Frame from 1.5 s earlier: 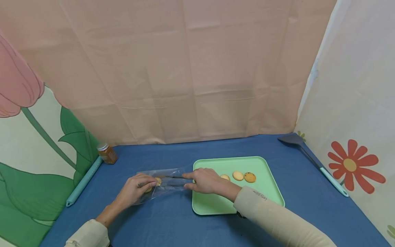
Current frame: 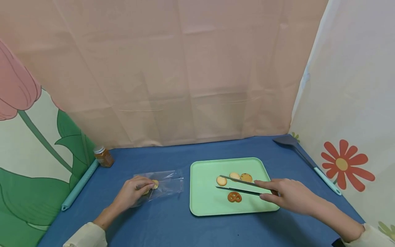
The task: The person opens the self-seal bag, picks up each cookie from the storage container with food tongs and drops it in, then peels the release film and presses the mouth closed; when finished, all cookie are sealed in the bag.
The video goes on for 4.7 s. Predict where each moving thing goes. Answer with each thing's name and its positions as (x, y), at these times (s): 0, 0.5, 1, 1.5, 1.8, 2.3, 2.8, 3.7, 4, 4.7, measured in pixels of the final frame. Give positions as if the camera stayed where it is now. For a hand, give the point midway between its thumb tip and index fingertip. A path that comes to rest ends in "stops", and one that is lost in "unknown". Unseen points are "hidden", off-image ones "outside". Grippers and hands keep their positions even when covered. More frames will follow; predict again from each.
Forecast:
black food tongs: (247, 187) (259, 197) (263, 201) (263, 200) (263, 201) (264, 201) (262, 198) (250, 190) (244, 186) (219, 179)
brown pretzel-shaped cookie: (235, 197) (235, 197) (235, 197) (235, 197) (234, 197) (234, 197) (233, 194) (221, 186) (213, 183) (192, 179)
right hand: (253, 190) (265, 201) (268, 205) (268, 204) (268, 204) (268, 204) (267, 201) (256, 192) (249, 188) (224, 181)

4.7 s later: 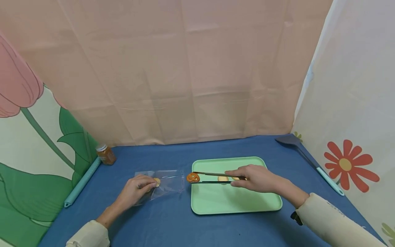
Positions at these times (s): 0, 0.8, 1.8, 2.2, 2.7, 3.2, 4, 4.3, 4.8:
black food tongs: (221, 178) (200, 180) (175, 185) (170, 186) (169, 186) (173, 186) (198, 186) (210, 184) (231, 181)
brown pretzel-shaped cookie: (193, 178) (176, 182) (154, 187) (149, 190) (147, 192) stops
right hand: (225, 180) (203, 182) (180, 186) (175, 188) (172, 188) (179, 187) (202, 187) (216, 187) (235, 184)

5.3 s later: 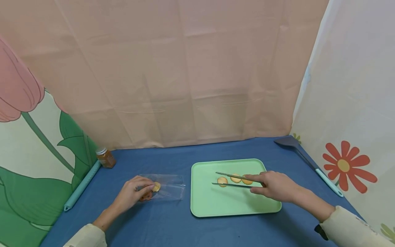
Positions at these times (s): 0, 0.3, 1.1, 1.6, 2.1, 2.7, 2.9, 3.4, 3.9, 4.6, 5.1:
black food tongs: (241, 182) (244, 183) (248, 185) (248, 186) (248, 186) (247, 184) (246, 184) (240, 183) (227, 184) (206, 186) (194, 187)
pale round cookie: (222, 182) (222, 182) (222, 181) (222, 181) (222, 181) (221, 181) (219, 180) (213, 179) (199, 181) (180, 187) (170, 189)
right hand: (244, 184) (246, 186) (251, 187) (251, 188) (252, 188) (251, 187) (250, 187) (245, 186) (232, 186) (210, 188) (199, 189)

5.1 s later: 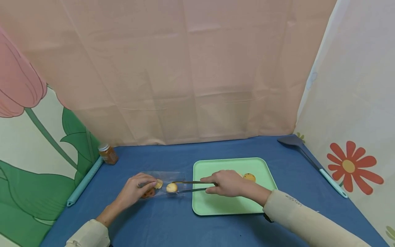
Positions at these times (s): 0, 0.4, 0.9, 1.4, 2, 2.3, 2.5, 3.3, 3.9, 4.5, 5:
black food tongs: (196, 186) (184, 186) (176, 188) (171, 186) (171, 186) (176, 186) (185, 186) (228, 176) (254, 181) (264, 184) (265, 183)
pale round cookie: (172, 187) (161, 187) (152, 191) (147, 192) stops
right hand: (201, 188) (190, 188) (180, 189) (174, 188) (174, 188) (180, 188) (190, 188) (233, 179) (257, 185) (266, 188) (267, 188)

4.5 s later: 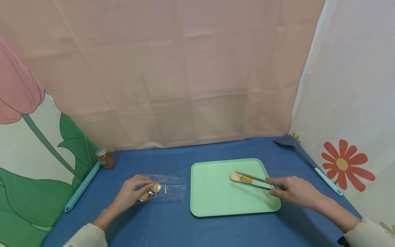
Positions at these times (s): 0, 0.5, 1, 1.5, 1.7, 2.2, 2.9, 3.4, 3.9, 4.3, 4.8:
black food tongs: (261, 183) (261, 183) (261, 183) (261, 183) (261, 183) (259, 183) (257, 183) (257, 183) (253, 181) (237, 183) (216, 186)
pale round cookie: (235, 177) (235, 177) (235, 177) (235, 177) (235, 176) (233, 176) (231, 177) (231, 178) (226, 175) (210, 179) (190, 185)
right hand: (263, 187) (263, 187) (263, 187) (263, 188) (263, 188) (262, 187) (260, 187) (260, 188) (256, 183) (242, 185) (222, 188)

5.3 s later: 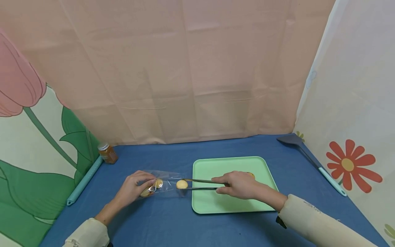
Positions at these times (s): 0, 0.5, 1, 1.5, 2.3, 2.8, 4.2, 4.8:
black food tongs: (207, 185) (192, 184) (179, 183) (173, 182) (176, 182) (189, 181) (255, 178) (270, 184)
pale round cookie: (182, 185) (168, 184) (156, 184) (151, 187) hidden hidden hidden hidden
right hand: (211, 186) (197, 186) (184, 185) (177, 183) (180, 185) (196, 185) (260, 185) (276, 191)

